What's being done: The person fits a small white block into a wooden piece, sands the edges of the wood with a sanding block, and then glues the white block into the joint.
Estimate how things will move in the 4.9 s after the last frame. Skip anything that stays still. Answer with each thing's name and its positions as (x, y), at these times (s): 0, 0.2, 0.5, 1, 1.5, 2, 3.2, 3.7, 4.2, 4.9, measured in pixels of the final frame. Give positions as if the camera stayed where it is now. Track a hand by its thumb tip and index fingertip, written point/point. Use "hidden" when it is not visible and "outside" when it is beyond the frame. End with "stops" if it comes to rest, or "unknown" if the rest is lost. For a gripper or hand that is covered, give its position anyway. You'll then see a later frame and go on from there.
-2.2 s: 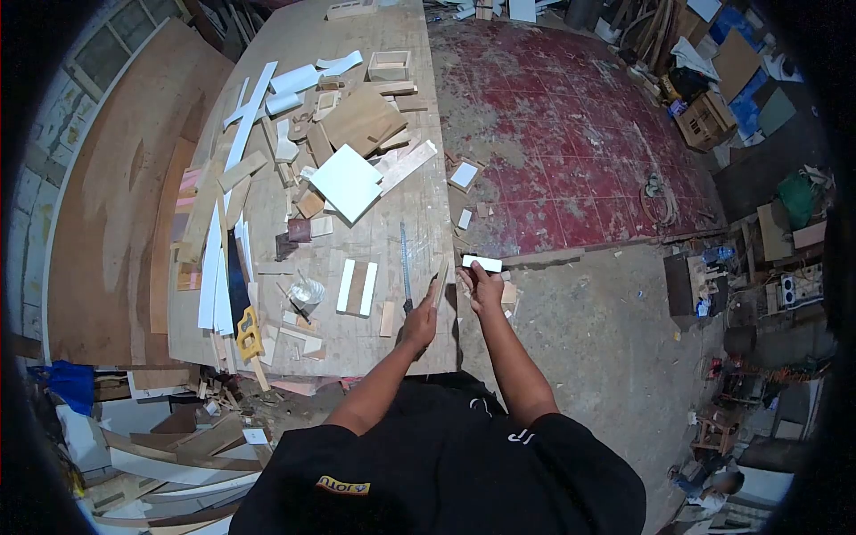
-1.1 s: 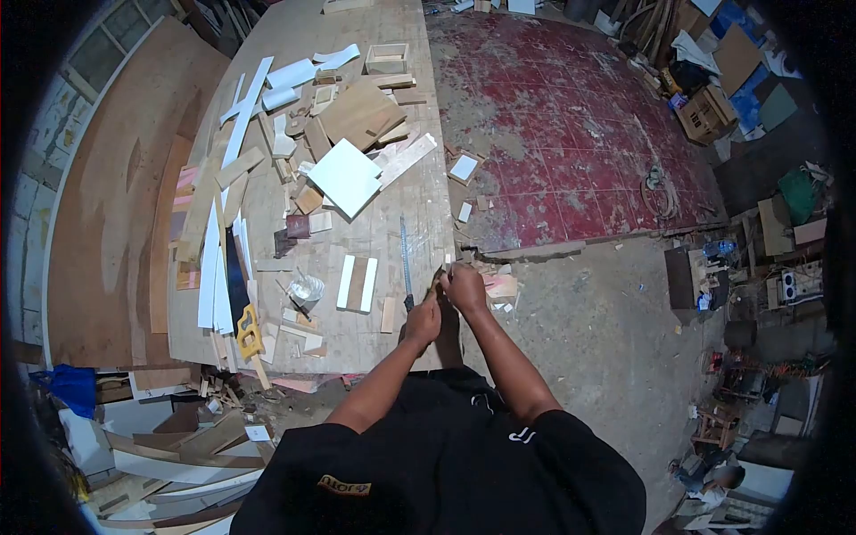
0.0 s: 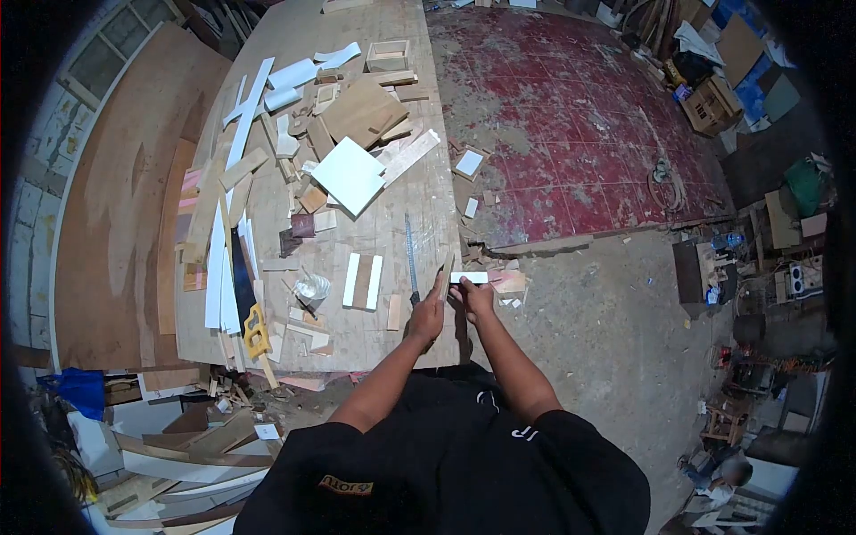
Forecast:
small white-faced wood block: (468, 278) (468, 279) (467, 284) (462, 299) (452, 317) (461, 278) (460, 319) (471, 269) (465, 310) (455, 310)
right hand: (461, 278)/(463, 277) (461, 278)/(460, 278) (462, 284)/(459, 285) (456, 303)/(456, 302) (447, 321)/(448, 317) (456, 284)/(458, 278) (453, 323)/(454, 320) (467, 270)/(469, 267) (460, 309)/(461, 307) (454, 303)/(459, 296)

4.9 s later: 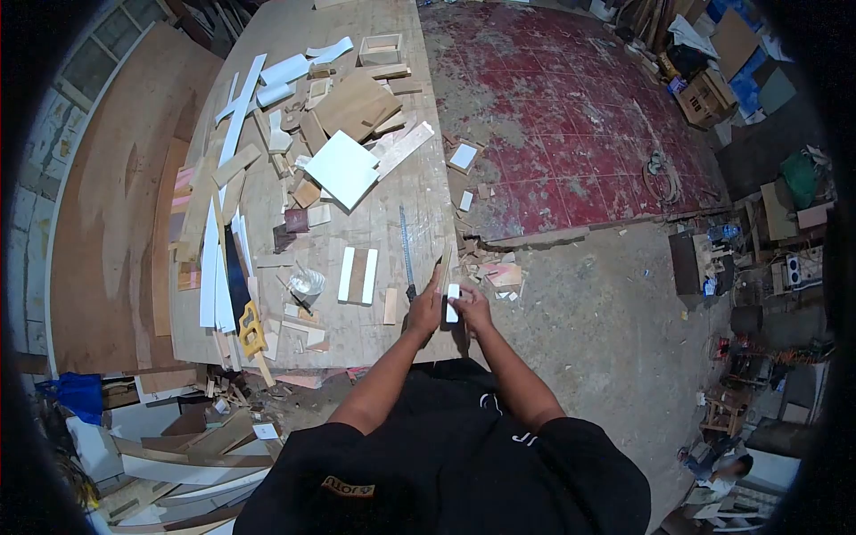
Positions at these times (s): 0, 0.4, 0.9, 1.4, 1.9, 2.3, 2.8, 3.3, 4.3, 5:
long wooden sanding block: (441, 274) (441, 276) (440, 278) (441, 278) (441, 277) (441, 277) (440, 275) (441, 275) (440, 276) (373, 325)
small white-faced wood block: (452, 302) (454, 278) (451, 306) (452, 310) (457, 285) (456, 279) (453, 289) (450, 310) (476, 280) (435, 289)
left hand: (437, 293)/(436, 269) (439, 291)/(437, 267) (437, 292)/(436, 268) (440, 292)/(437, 268) (439, 291)/(437, 267) (437, 293)/(436, 267) (439, 291)/(436, 267) (440, 292)/(438, 267) (440, 293)/(436, 266) (369, 336)/(351, 311)
right hand: (451, 296)/(456, 288) (452, 275)/(460, 262) (450, 306)/(454, 292) (455, 318)/(449, 301) (464, 290)/(470, 282) (456, 289)/(458, 266) (454, 295)/(457, 277) (454, 319)/(447, 306) (472, 288)/(472, 276) (440, 279)/(437, 272)

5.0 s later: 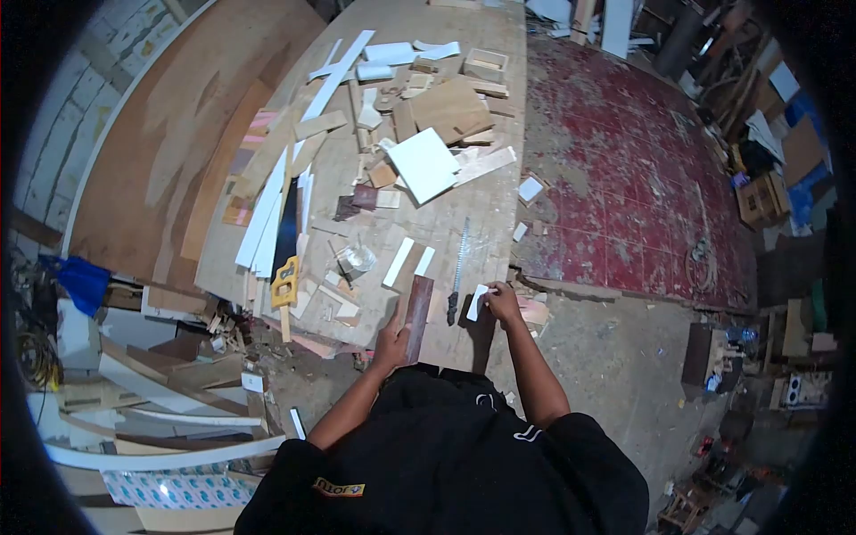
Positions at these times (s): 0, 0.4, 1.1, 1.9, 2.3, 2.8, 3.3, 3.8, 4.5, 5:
long wooden sanding block: (416, 317) (377, 325) (360, 320) (355, 315) (356, 313) (356, 311) (357, 311) (357, 311) (368, 309) (443, 306)
small white-faced wood block: (477, 302) (439, 254) (422, 256) (417, 246) stops
small white-faced wood block: (429, 305) (429, 305) (429, 305) hidden hidden hidden hidden hidden (428, 306) (480, 317)
left hand: (408, 326)/(399, 297) (371, 332)/(360, 306) (354, 329)/(347, 306) (346, 324)/(341, 302) (348, 320)/(343, 298) (348, 319)/(343, 294) (349, 320)/(345, 297) (349, 318)/(344, 296) (360, 318)/(357, 291) (437, 312)/(440, 281)
right hand: (485, 295)/(484, 288) (450, 254)/(449, 250) (428, 266)/(441, 254) (422, 258)/(432, 243) (427, 259)/(432, 242) (427, 259)/(435, 248) (427, 250)/(436, 257) (426, 249)/(435, 256) (421, 301)/(435, 303) (475, 315)/(477, 311)

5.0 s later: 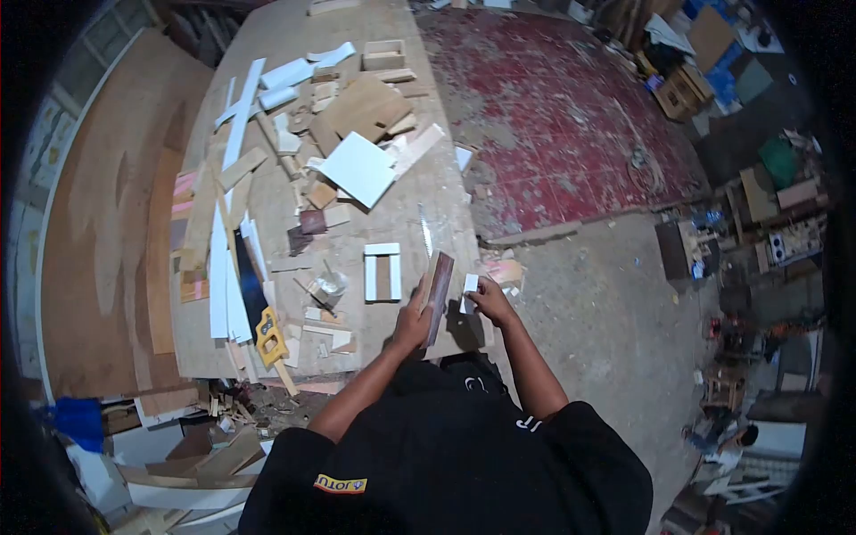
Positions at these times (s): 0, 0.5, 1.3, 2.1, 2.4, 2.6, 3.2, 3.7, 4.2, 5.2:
long wooden sanding block: (436, 296) (483, 289) stops
small white-faced wood block: (469, 293) (496, 306) (478, 321) (493, 280) (483, 316) (481, 325) (488, 289) (481, 310) stops
left hand: (432, 304)/(423, 273) (481, 305)/(473, 275) (471, 299)/(464, 278) (481, 303)/(477, 283) stops
right hand: (466, 293)/(466, 288) (495, 304)/(492, 303) (475, 319)/(473, 318) (491, 278)/(488, 280) (479, 309)/(476, 313) (479, 324)/(478, 329) (485, 282)/(481, 286) (480, 313)/(479, 318) (481, 297)/(478, 299) (477, 316)/(474, 316)

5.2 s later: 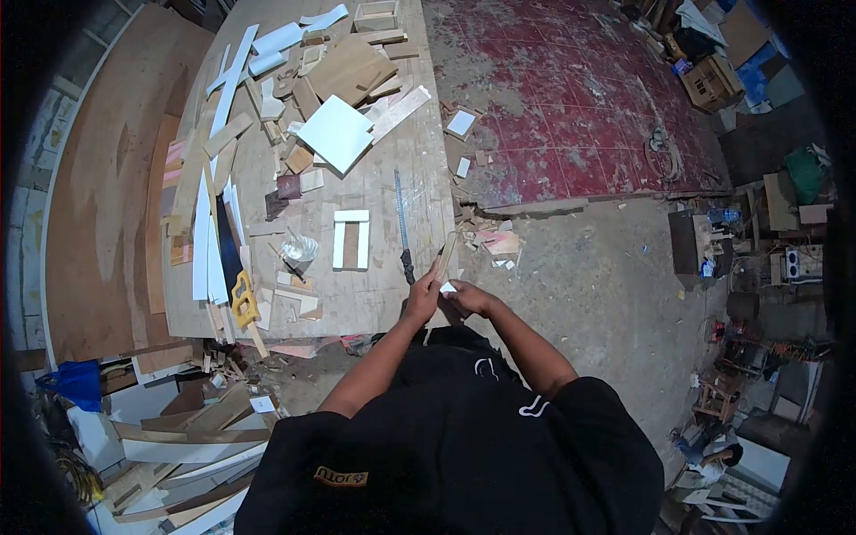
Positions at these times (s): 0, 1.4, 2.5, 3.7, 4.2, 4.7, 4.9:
small white-faced wood block: (448, 289) (443, 305) (455, 268) (471, 243) (456, 272) (448, 293) (454, 308)
right hand: (443, 293)/(441, 293) (444, 303)/(441, 309) (458, 269)/(455, 273) (473, 236)/(467, 240) (458, 263)/(451, 266) (451, 286)/(446, 292) (453, 298)/(448, 305)

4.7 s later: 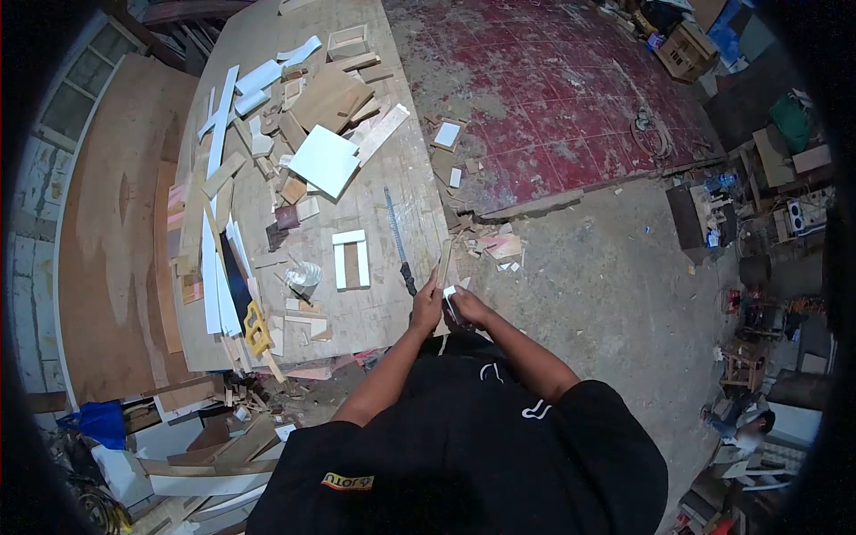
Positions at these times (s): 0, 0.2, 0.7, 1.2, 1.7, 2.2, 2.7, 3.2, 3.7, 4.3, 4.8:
small white-faced wood block: (449, 298) (456, 312) (454, 294) (454, 276) (452, 280) (452, 282) (449, 300) (453, 272) (446, 309) (446, 296) (468, 277)
right hand: (451, 292)/(447, 298) (454, 303)/(450, 310) (452, 281)/(448, 288) (452, 279)/(448, 279) (445, 293)/(444, 279) (442, 291)/(441, 276) (450, 314)/(446, 305) (448, 284)/(451, 281) (449, 327)/(450, 310) (450, 315)/(451, 300) (462, 284)/(466, 279)

